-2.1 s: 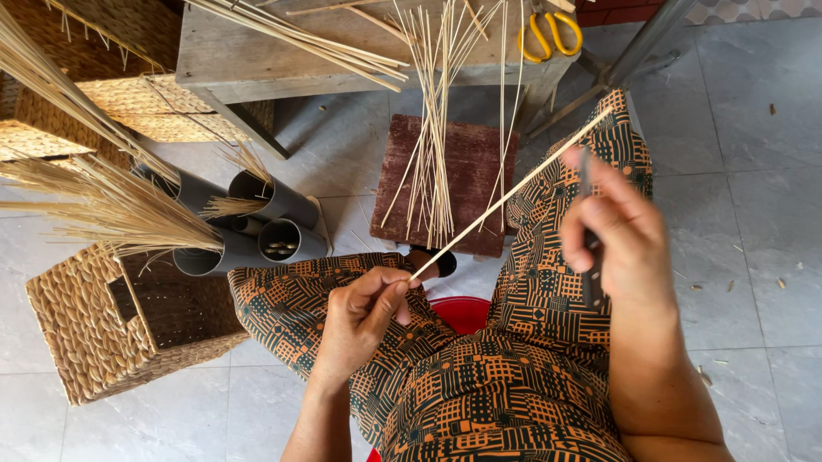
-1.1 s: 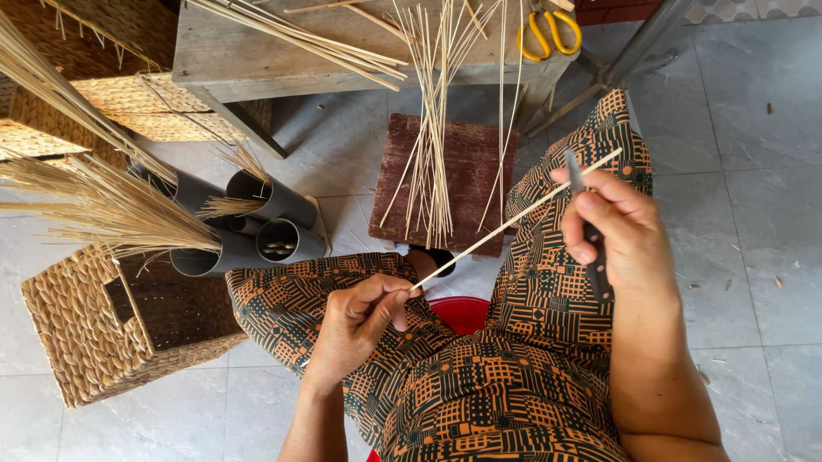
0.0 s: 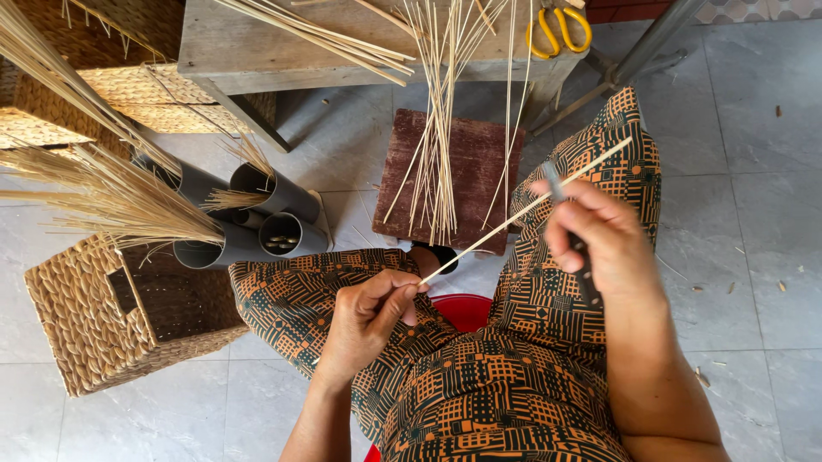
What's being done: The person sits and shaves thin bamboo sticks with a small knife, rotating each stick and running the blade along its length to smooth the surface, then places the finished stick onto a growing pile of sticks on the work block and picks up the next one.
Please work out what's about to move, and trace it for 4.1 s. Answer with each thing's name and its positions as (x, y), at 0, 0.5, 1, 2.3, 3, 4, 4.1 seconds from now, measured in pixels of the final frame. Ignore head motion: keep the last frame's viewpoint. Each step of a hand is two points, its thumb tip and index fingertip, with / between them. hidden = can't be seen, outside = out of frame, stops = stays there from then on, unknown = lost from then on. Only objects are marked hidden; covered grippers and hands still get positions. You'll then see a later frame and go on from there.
small knife with black handle: (573, 236) (545, 263) (512, 260) (522, 260) (566, 257) (631, 207) (590, 230)
thin bamboo stick: (498, 230) (491, 196) (499, 192) (508, 210) (498, 209) (446, 160) (426, 119)
left hand: (413, 288)/(423, 287) (418, 272)/(430, 270) (422, 272)/(433, 269) (426, 281)/(436, 280) (420, 275)/(429, 274) (385, 252)/(394, 248) (382, 239)/(389, 230)
right hand: (567, 205)/(540, 190) (536, 246)/(525, 192) (497, 261)/(489, 195) (511, 242)/(484, 215) (555, 229)/(535, 185) (637, 177)/(621, 146) (590, 203)/(564, 177)

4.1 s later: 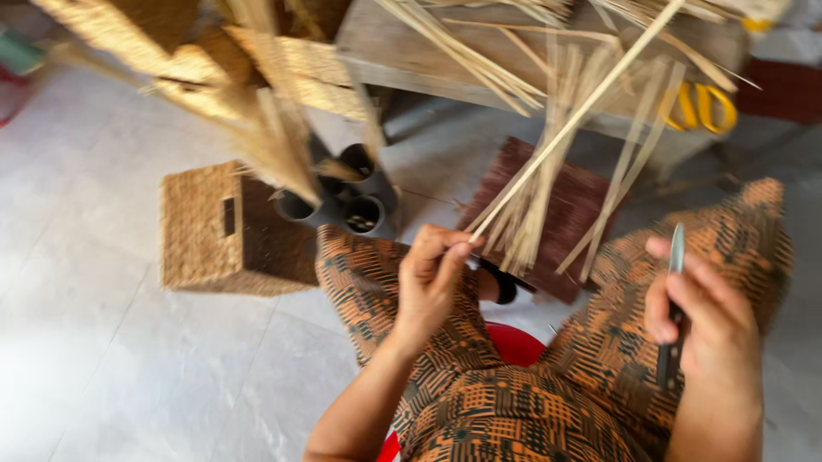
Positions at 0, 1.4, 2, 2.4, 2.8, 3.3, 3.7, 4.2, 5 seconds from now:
small knife with black handle: (672, 308) hidden (567, 328) (612, 320) (655, 318) (706, 318) (761, 328) (568, 321) (748, 311)
thin bamboo stick: (546, 151) (575, 255) (628, 252) (591, 274) (562, 288) (534, 291) (540, 253) (571, 269) (550, 261)
left hand: (465, 246)/(473, 240) (565, 267)/(569, 257) (511, 299)/(516, 294) (490, 308)/(492, 306) (472, 310)/(475, 310) (453, 308)/(458, 305) (443, 288)/(448, 289) (483, 299)/(484, 301) (451, 293)/(454, 293)
right hand: (681, 281)/(660, 248) (633, 216)/(634, 189) (556, 303)/(537, 274) (607, 293)/(585, 263) (656, 288)/(633, 257) (718, 290)/(701, 253) (785, 303)/(783, 249) (556, 300)/(536, 267) (772, 278)/(769, 235)

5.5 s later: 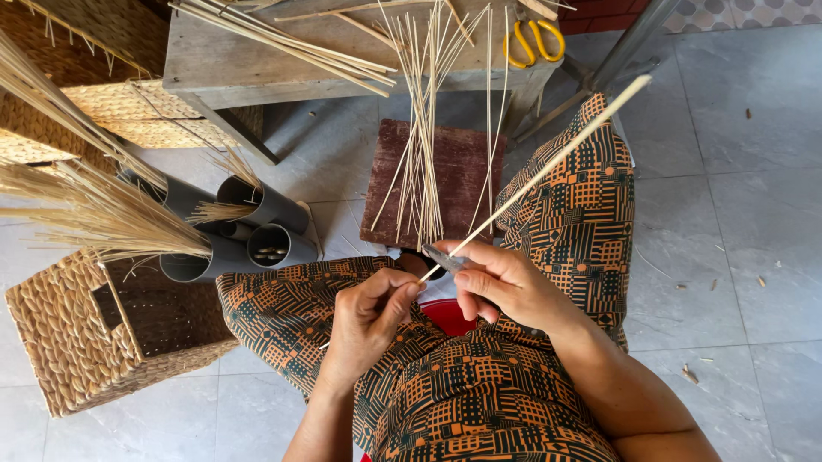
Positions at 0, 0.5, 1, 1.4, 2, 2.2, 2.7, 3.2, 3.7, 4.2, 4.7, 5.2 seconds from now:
small knife with black handle: (475, 282) (483, 288) (533, 253) (590, 230) (491, 282) (498, 273) (561, 241) (542, 269) (489, 271) (557, 241) (561, 251) (541, 247)
thin bamboo stick: (487, 223) (494, 223) (485, 242) (465, 258) (482, 232) (478, 233) (467, 251) (474, 225) (480, 229) (471, 242) (450, 235) (453, 246)
left hand: (416, 288)/(420, 285) (416, 294)/(422, 300) (402, 304)/(408, 308) (385, 311)/(390, 313) (407, 294)/(412, 296) (403, 297)/(407, 301) (389, 307)/(393, 308) (398, 290)/(403, 294) (416, 279)/(416, 270) (404, 295)/(408, 292) (404, 282)/(408, 279) (409, 282)/(413, 277)
right hand: (461, 275)/(436, 242) (471, 275)/(445, 256) (526, 231)/(500, 214) (591, 206)/(568, 181) (476, 268)/(447, 242) (483, 257)/(454, 236) (555, 215)/(527, 197) (532, 251)/(502, 214) (474, 263)/(452, 232) (547, 215)/(523, 194) (552, 226)/(530, 186) (529, 217)/(505, 201)

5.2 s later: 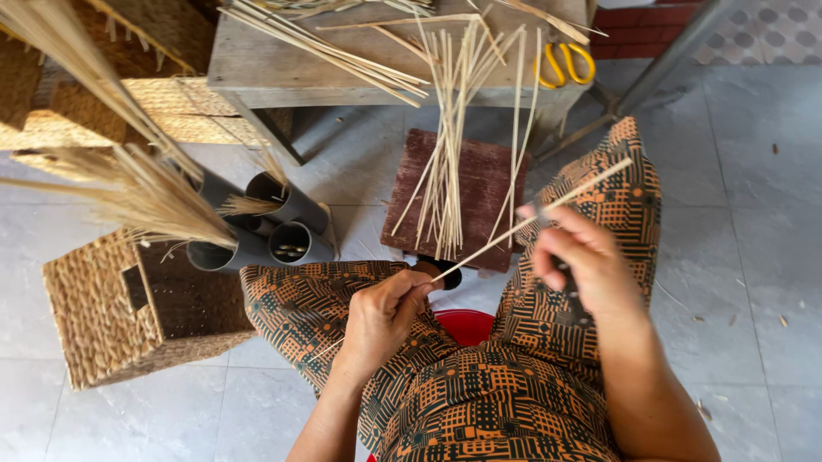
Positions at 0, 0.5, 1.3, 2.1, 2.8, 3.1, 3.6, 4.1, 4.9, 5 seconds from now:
small knife with black handle: (560, 263) (574, 279) (500, 303) (499, 295) (500, 295) (504, 294) (582, 258) (527, 286) (566, 279) (515, 290)
thin bamboo stick: (473, 255) (525, 241) (518, 228) (506, 243) (498, 247) (483, 262) (457, 283) (459, 277) (451, 254) (468, 253)
left hand: (427, 287)/(431, 283) (456, 283)/(460, 280) (449, 290)/(458, 288) (442, 302)/(449, 303) (434, 304)/(440, 296) (437, 303)/(442, 304) (416, 310)/(423, 309) (421, 303)/(428, 304) (420, 288)/(429, 287) (430, 289)/(439, 289)
right hand: (550, 233)/(526, 215) (559, 253)/(533, 222) (480, 285)/(455, 267) (485, 281)/(461, 274) (482, 281)/(457, 268) (487, 277)/(464, 268) (576, 228)/(551, 216) (512, 269)/(487, 240) (553, 251)/(530, 218) (505, 273)/(480, 243)

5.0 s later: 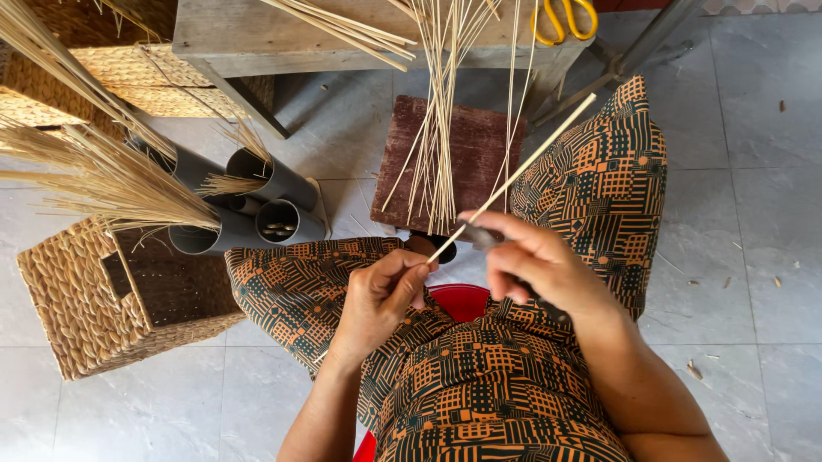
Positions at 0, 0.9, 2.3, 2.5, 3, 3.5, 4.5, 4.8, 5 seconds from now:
small knife with black handle: (511, 266) (472, 264) (480, 233) (501, 204) (516, 181) (478, 177) (467, 180) (450, 241) (453, 253)
thin bamboo stick: (461, 230) (377, 148) (430, 136) (508, 103) stops
thin bamboo stick: hidden hidden hidden hidden hidden (460, 99) (451, 107) (402, 186) (391, 173)
left hand: (423, 268)/(432, 267) (399, 218)/(404, 205) (313, 139)/(290, 110) (356, 182)/(350, 166) (376, 217)/(375, 203) (386, 228)/(388, 217) (379, 225)/(382, 216) (401, 221)/(405, 207) (414, 211)/(421, 205)
right hand: (500, 249)/(474, 217) (443, 253)/(428, 241) (454, 200)/(447, 204) (487, 160)/(481, 159) (504, 135)/(505, 130) (454, 138)/(454, 140) (441, 144)/(438, 142) (415, 221)/(411, 217) (423, 237)/(413, 230)

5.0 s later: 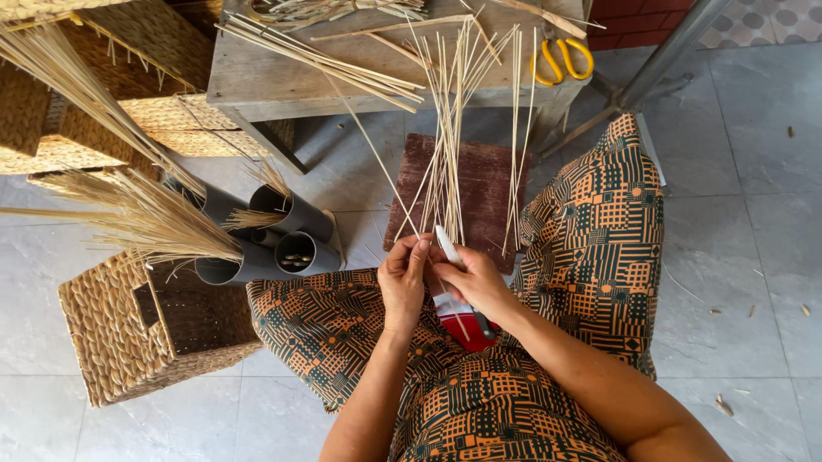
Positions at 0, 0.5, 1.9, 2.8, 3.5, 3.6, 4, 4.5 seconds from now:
small knife with black handle: (464, 281) (507, 297) (654, 236) (550, 262) (616, 265) (549, 290) (521, 284) (614, 250)
thin bamboo stick: (402, 205) (456, 222) (467, 232) (515, 242) (474, 225) (501, 218) (519, 239) (504, 262)
left hand: (425, 241)/(431, 235) (440, 272)/(449, 263) (403, 294)/(415, 297) (435, 303)/(443, 309) (420, 289)/(431, 290) (435, 292)/(446, 293) (443, 301)/(453, 307) (423, 309)/(431, 314)
right hand: (433, 266)/(424, 259) (498, 280)/(481, 244) (657, 211)/(650, 176) (546, 247)/(525, 220) (615, 236)/(604, 198) (540, 274)/(522, 232) (506, 273)/(482, 251) (614, 228)/(597, 204)

